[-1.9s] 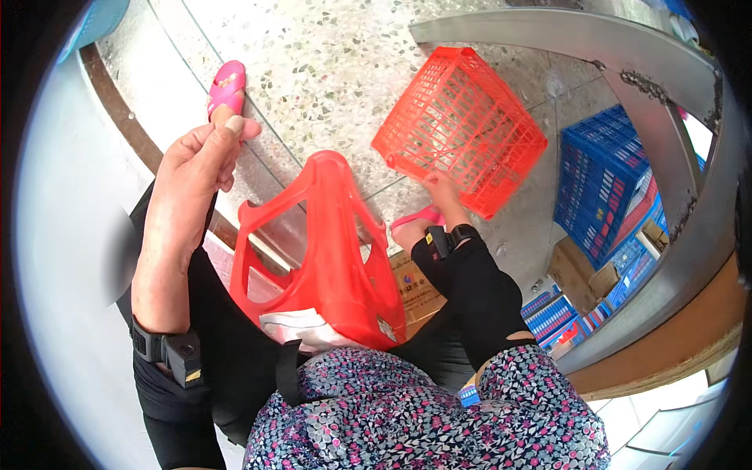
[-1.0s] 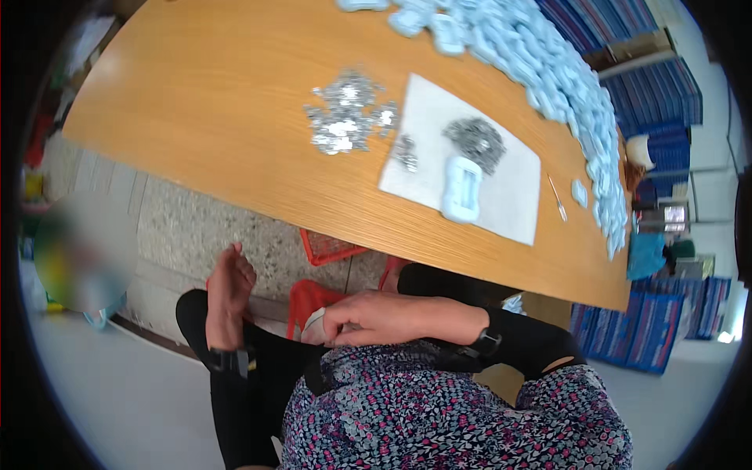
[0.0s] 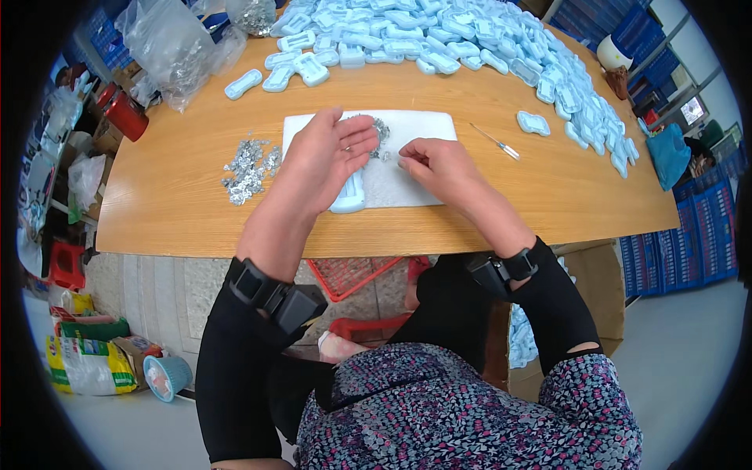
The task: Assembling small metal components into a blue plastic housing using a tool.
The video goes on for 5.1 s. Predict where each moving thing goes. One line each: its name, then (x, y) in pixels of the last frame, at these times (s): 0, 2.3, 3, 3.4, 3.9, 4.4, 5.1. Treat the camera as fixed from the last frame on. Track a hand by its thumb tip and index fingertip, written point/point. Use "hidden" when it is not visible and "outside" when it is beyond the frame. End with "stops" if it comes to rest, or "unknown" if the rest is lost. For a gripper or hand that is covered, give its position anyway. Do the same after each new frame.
small metal contact: (399, 159) (434, 165) stops
right hand: (404, 162)/(406, 156) (536, 304)/(454, 275) (463, 183)/(445, 173) (489, 179)/(488, 159) (486, 191)/(486, 174) (502, 180)/(501, 159) (486, 163)/(490, 148)

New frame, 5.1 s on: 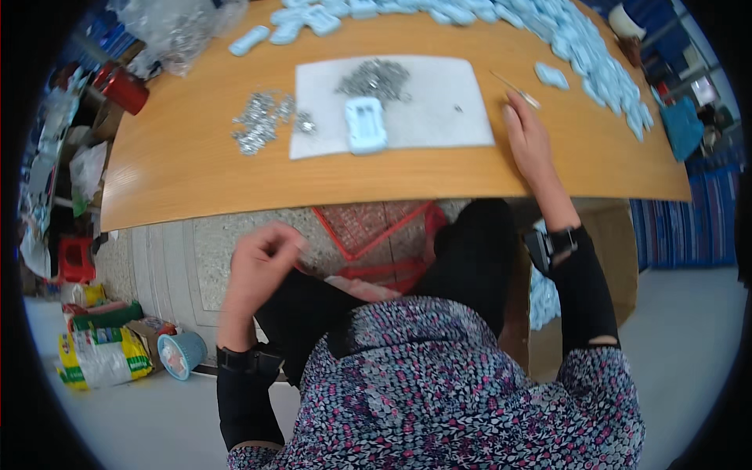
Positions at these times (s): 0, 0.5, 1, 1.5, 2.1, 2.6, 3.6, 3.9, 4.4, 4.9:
left hand: (298, 244)/(296, 246) (244, 136)/(261, 151) (231, 138)/(257, 150) (227, 139)/(254, 151) (218, 146)/(249, 154) (215, 151)/(248, 160) (205, 149)/(231, 159) (201, 156)/(229, 163) (213, 168)/(239, 179) (214, 178)/(240, 189)
right hand: (509, 111)/(512, 97) (497, 103)/(503, 89) (494, 103)/(503, 85) (495, 103)/(504, 84) (496, 107)/(503, 87) (499, 115)/(506, 94) (654, 161)/(591, 99) (642, 151)/(596, 103) (572, 99)/(551, 85) (463, 113)/(462, 108)

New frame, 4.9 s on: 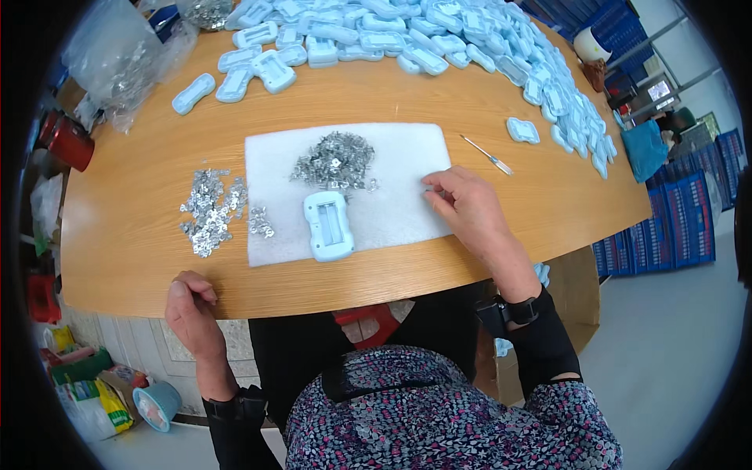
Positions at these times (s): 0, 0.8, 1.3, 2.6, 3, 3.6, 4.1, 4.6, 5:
small metal contact: (428, 189) (403, 196) (400, 203) (376, 268) (384, 262) (424, 207) (422, 209) (422, 214) (407, 233)
left hand: (172, 283)/(200, 291) (183, 269)/(210, 279) (200, 271)/(229, 276) (368, 268)/(362, 271) (374, 267)/(367, 264) (257, 253)/(249, 252) (337, 227)/(304, 190) (336, 239)/(307, 186) (333, 252)/(323, 195)
right hand: (433, 193)/(432, 186) (411, 193)/(411, 191) (407, 203)/(406, 201) (384, 267)/(383, 266) (396, 262)/(393, 260) (430, 210)/(429, 211) (427, 214)/(429, 215) (428, 217)/(428, 217) (416, 233)/(413, 228)

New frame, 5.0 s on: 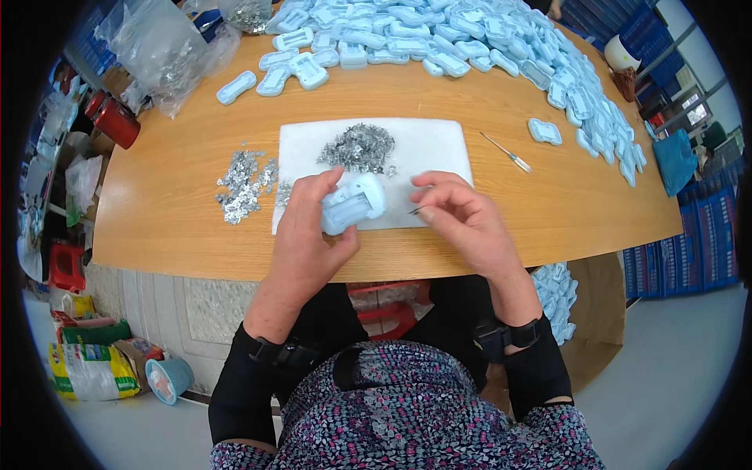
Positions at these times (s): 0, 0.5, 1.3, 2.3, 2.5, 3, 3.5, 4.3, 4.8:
light blue plastic housing: (353, 203) (366, 203) (362, 259) (327, 265) (311, 261) (257, 260) (277, 267) (345, 240) (340, 261)
small metal contact: (415, 210) (397, 209) (385, 242) (414, 197) (395, 191) stops
small metal contact: (392, 170) (392, 170) (392, 170) (392, 170) (392, 170) (392, 170) (392, 173) (377, 225) (378, 231)
left hand: (348, 226)/(339, 169) (359, 213)/(334, 157) (336, 216)/(387, 214) (298, 230)/(348, 215) (280, 228)/(328, 211) (224, 235)/(262, 208) (252, 237)/(283, 214) (370, 229)/(361, 198) (307, 211)/(352, 208)
right hand: (425, 212)/(422, 208) (408, 205)/(393, 207) (396, 245)/(397, 241) (424, 197)/(428, 198) (408, 190)/(412, 192) (419, 181)/(417, 173) (405, 174)/(407, 172) (392, 229)/(393, 219) (390, 234)/(390, 233)

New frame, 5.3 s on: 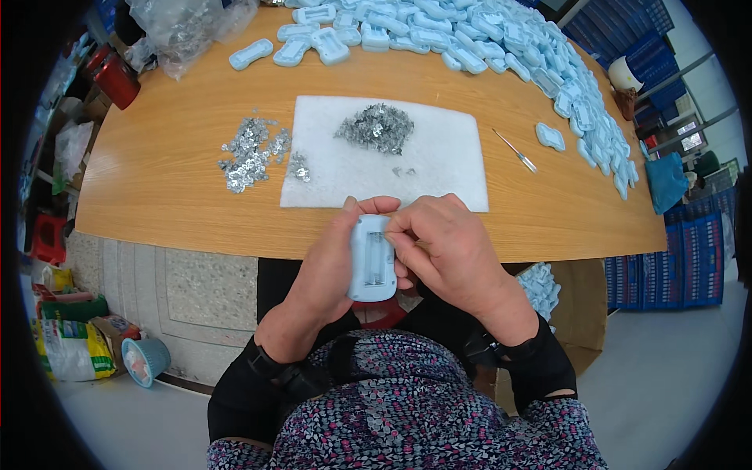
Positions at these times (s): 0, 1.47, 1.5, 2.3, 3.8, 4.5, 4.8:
light blue plastic housing: (372, 257) (399, 272) (399, 272) (364, 261) hidden hidden hidden
left hand: (348, 199)/(398, 210) (389, 260)/(403, 227) (389, 261)/(403, 229) (371, 231)/(409, 247) (406, 260)/(422, 251) (185, 173)/(195, 171) (174, 161)/(183, 163)
right hand: (396, 239)/(404, 236) (405, 252)/(405, 230) (405, 252)/(405, 228) (394, 240)/(389, 237) (586, 296)/(586, 292) (480, 178)/(478, 168) (403, 53)/(402, 44)

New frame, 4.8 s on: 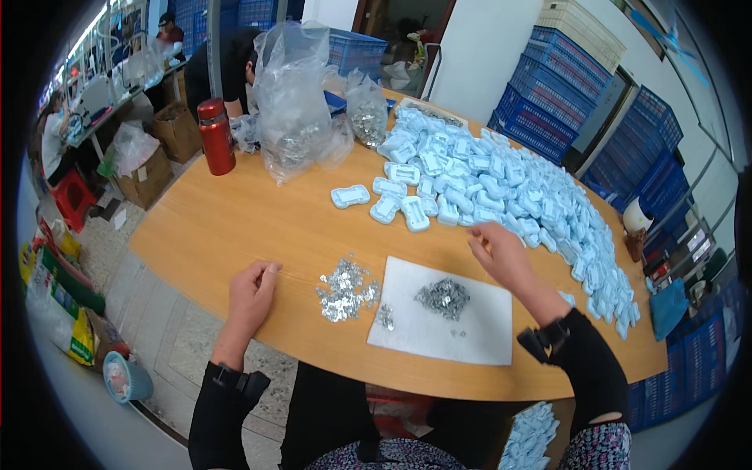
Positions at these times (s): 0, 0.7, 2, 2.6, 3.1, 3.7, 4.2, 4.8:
open clear bag of metal parts: (365, 112) (369, 122) (436, 225) (403, 193) (400, 211) (399, 218) stops
sealed clear bag of metal parts: hidden hidden (100, 148) (100, 148) (100, 148) (159, 201) (153, 211) (153, 208)
left hand: (272, 265)/(276, 268) (284, 291)/(281, 285) (287, 276)/(288, 276) (286, 283)/(287, 282) (282, 284)/(285, 279) (205, 200)/(206, 201) (197, 220)/(191, 215) (199, 221)/(191, 214)
right hand: (474, 242)/(473, 232) (370, 103)/(379, 100) (483, 165)/(473, 181) (453, 149)/(446, 160) (456, 192)/(449, 204) (449, 204)/(442, 215) stops

